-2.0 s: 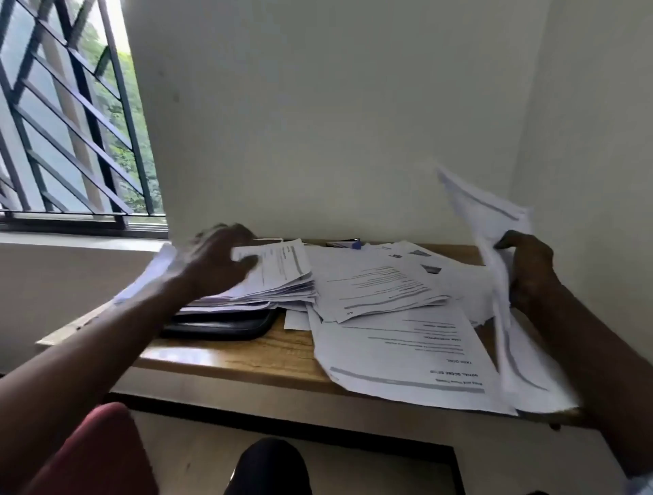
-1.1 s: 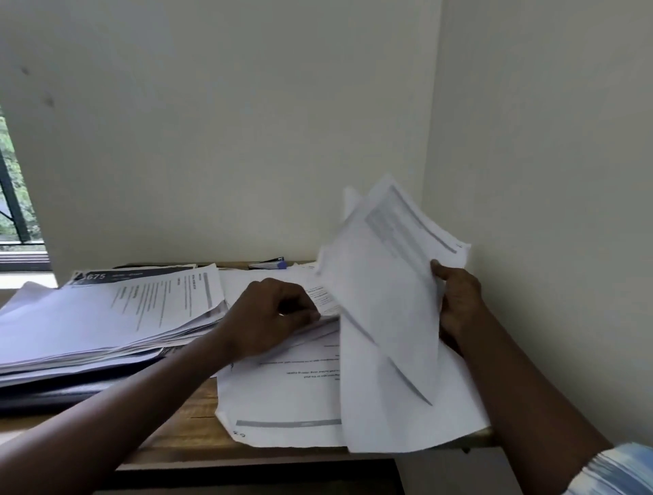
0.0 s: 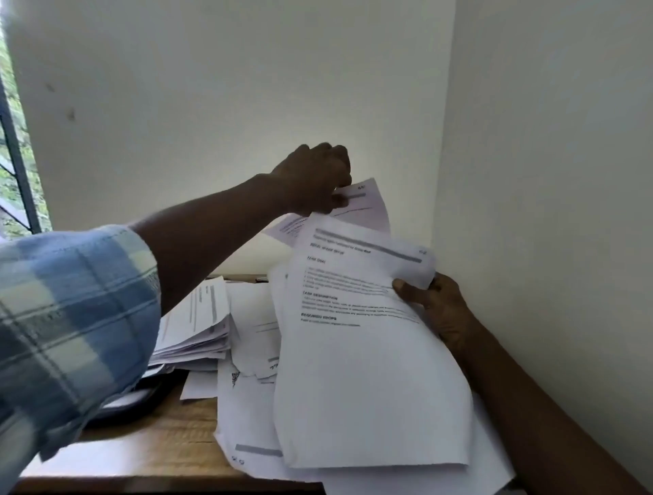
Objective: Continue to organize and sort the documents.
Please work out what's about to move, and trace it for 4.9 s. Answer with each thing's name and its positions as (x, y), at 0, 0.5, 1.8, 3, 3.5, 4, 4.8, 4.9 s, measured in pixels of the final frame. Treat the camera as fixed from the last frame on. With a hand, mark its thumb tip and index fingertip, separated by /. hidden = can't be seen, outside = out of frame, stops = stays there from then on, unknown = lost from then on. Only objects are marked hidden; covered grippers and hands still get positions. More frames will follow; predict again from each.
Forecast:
bunch of printed papers: (367, 347) (348, 329) (399, 304) (378, 391) (369, 363) (388, 296) (311, 234) (283, 251)
printed text sheet: (352, 212) (365, 202) hidden hidden hidden hidden hidden hidden
printed text sheet: (255, 325) (255, 325) (269, 359) (346, 325) (355, 257) (365, 180) hidden hidden
printed text sheet: hidden hidden hidden hidden (289, 332) (289, 332) (289, 332) (300, 340)
left hand: (348, 197)/(338, 193) (342, 180)/(351, 194) (304, 348)/(306, 322) (379, 307)/(369, 283) unknown
right hand: (395, 286)/(396, 272) (397, 261)/(402, 246) (436, 259)/(423, 252) (416, 332)/(389, 310) (417, 312)/(394, 291) (433, 243)/(438, 243) (374, 280)/(377, 293) (348, 302)/(363, 311)

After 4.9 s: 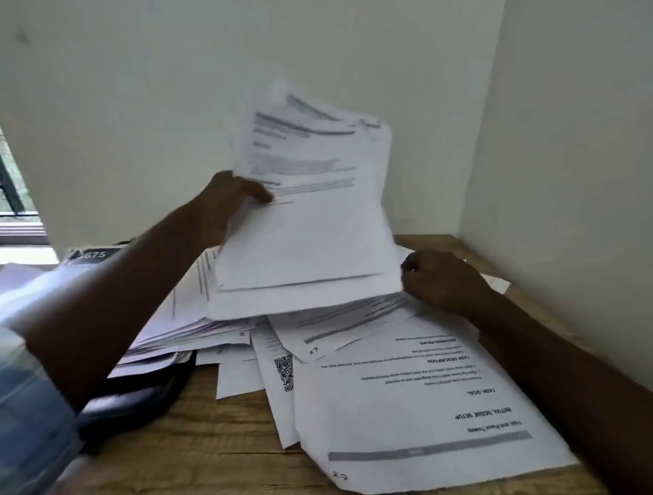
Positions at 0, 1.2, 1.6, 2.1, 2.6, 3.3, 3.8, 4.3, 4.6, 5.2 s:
bunch of printed papers: (306, 209) (323, 274) (332, 254) (335, 253) (325, 225) (343, 248) (336, 227) (327, 219) (315, 222) (307, 235)
printed text sheet: (342, 318) (332, 226) (363, 177) (362, 177) (334, 61) (373, 100) hidden hidden hidden hidden
printed sheet with gray header bar: (418, 393) (418, 393) (408, 369) (468, 340) (495, 235) (503, 246) (524, 154) (647, 80) (479, 239) (389, 284)
left hand: (277, 197)/(272, 192) (280, 232)/(303, 217) (273, 219)/(290, 203) (274, 223)/(289, 210) (288, 209)/(276, 178) (303, 217)/(303, 189) (293, 211)/(288, 204) (280, 209)/(276, 203) (280, 212)/(279, 200) (284, 231)/(278, 222)
right hand: (386, 270)/(399, 279) (367, 197)/(370, 180) (420, 420)/(488, 383) (531, 369)/(545, 339) (540, 186)/(546, 167) (532, 165)/(516, 160) (651, 14)/(623, 21) outside (430, 90)/(439, 83) (390, 133)/(390, 160)

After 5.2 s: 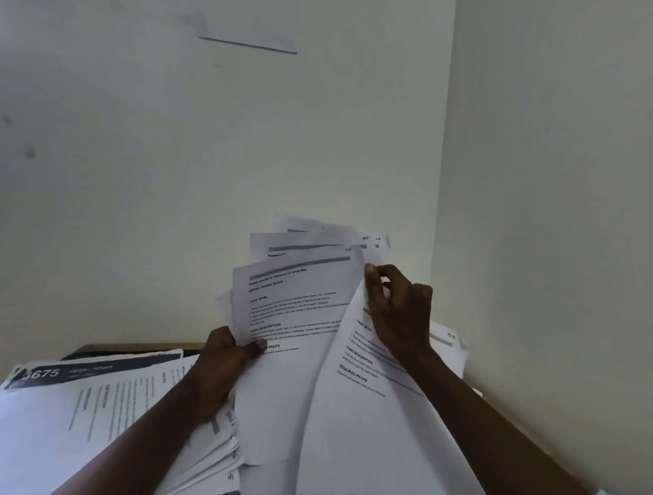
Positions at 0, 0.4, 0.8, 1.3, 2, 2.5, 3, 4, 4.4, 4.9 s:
bunch of printed papers: (291, 347) (288, 345) (295, 336) (293, 319) (295, 348) (292, 345) (320, 411) (286, 316) (317, 345) (315, 408)
printed sheet with gray header bar: (383, 408) (372, 411) (373, 407) (361, 443) (405, 433) (484, 483) outside (446, 318) (402, 309) (372, 397)
left hand: (269, 344)/(262, 333) (267, 353)/(272, 336) (275, 356)/(274, 337) (254, 353)/(264, 357) (262, 342)/(265, 332) (256, 340)/(258, 332) (281, 383)/(280, 371) (227, 306)/(225, 308) (275, 328)/(266, 320) (261, 374)/(254, 320)
right hand: (372, 264)/(372, 283) (351, 279)/(366, 263) (365, 268)/(370, 273) (254, 389)/(263, 388) (365, 288)/(357, 306) (395, 345)/(419, 322) (500, 442)/(517, 390) (458, 267)/(456, 265) (416, 299)/(413, 299) (380, 365)/(380, 360)

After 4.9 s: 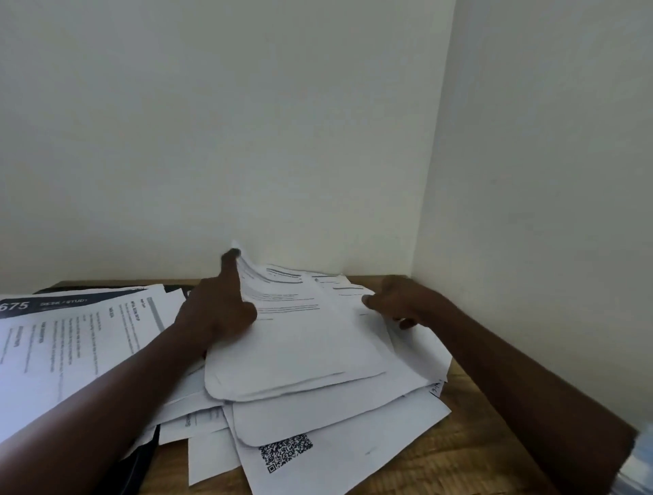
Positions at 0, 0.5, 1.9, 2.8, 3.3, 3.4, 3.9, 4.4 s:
bunch of printed papers: (301, 337) (310, 344) (326, 263) (334, 233) (339, 231) (335, 238) (284, 252) (283, 264)
sheet with photos and QR code: hidden hidden hidden hidden hidden (428, 351) (400, 333) (413, 302)
left hand: (245, 305)/(236, 254) (264, 323)/(264, 295) (278, 275)/(233, 243) (291, 244)/(285, 222) (294, 256)/(287, 233) (291, 261)/(287, 237) (257, 272)/(248, 251) (258, 287)/(253, 260)
right hand: (367, 296)/(366, 292) (348, 296)/(356, 286) (372, 254)/(383, 234) (380, 220)/(388, 209) (392, 230)/(398, 221) (378, 244)/(382, 228) (397, 320)/(420, 303) (428, 258)/(401, 278)

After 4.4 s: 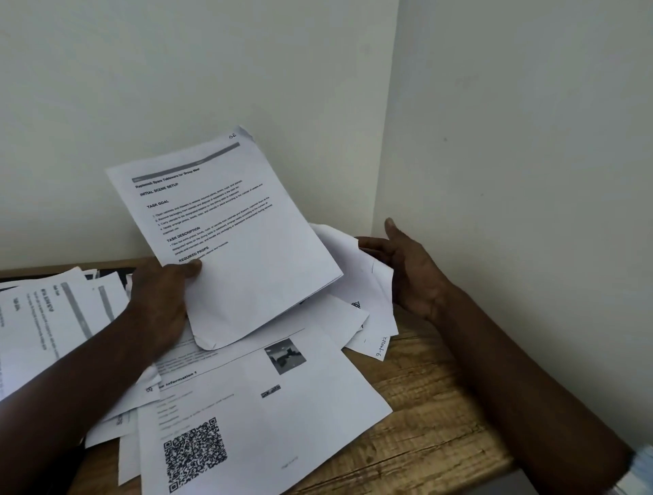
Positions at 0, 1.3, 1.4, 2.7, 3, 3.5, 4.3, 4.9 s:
bunch of printed papers: (230, 240) (210, 210) (205, 212) (282, 348) (261, 366) (274, 356) (257, 373) (249, 377)
sheet with photos and QR code: (359, 276) (359, 224) (364, 271) (346, 278) stops
left hand: (203, 267)/(195, 238) (185, 248)/(168, 226) (186, 247)/(169, 226) (229, 263)/(225, 250) (245, 284)/(243, 269) (230, 269)/(224, 269) (219, 294)/(241, 290) (222, 301)/(237, 299)
right hand: (377, 226)/(353, 248) (413, 242)/(412, 230) (395, 269)/(409, 254) (290, 288)/(286, 279) (284, 262)/(286, 256) (294, 252)/(287, 257) (293, 243)/(279, 272) (248, 296)/(260, 309)

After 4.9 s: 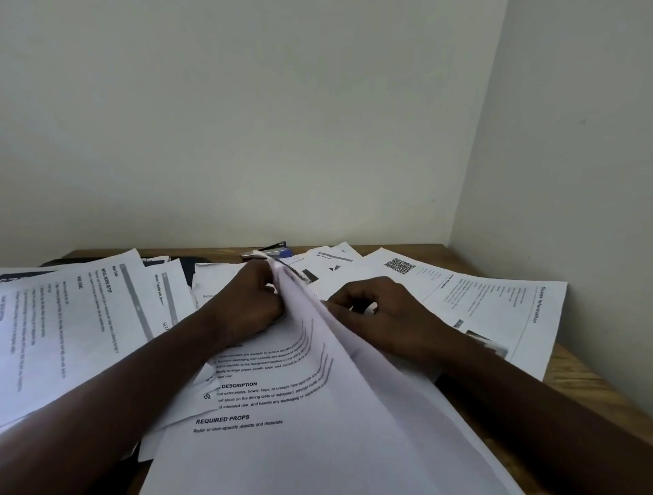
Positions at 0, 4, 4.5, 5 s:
bunch of printed papers: (311, 398) (316, 390) (313, 384) (308, 383)
right hand: (318, 304)/(326, 318) (348, 288)/(361, 300) (351, 266)/(351, 290) (349, 242)/(317, 275)

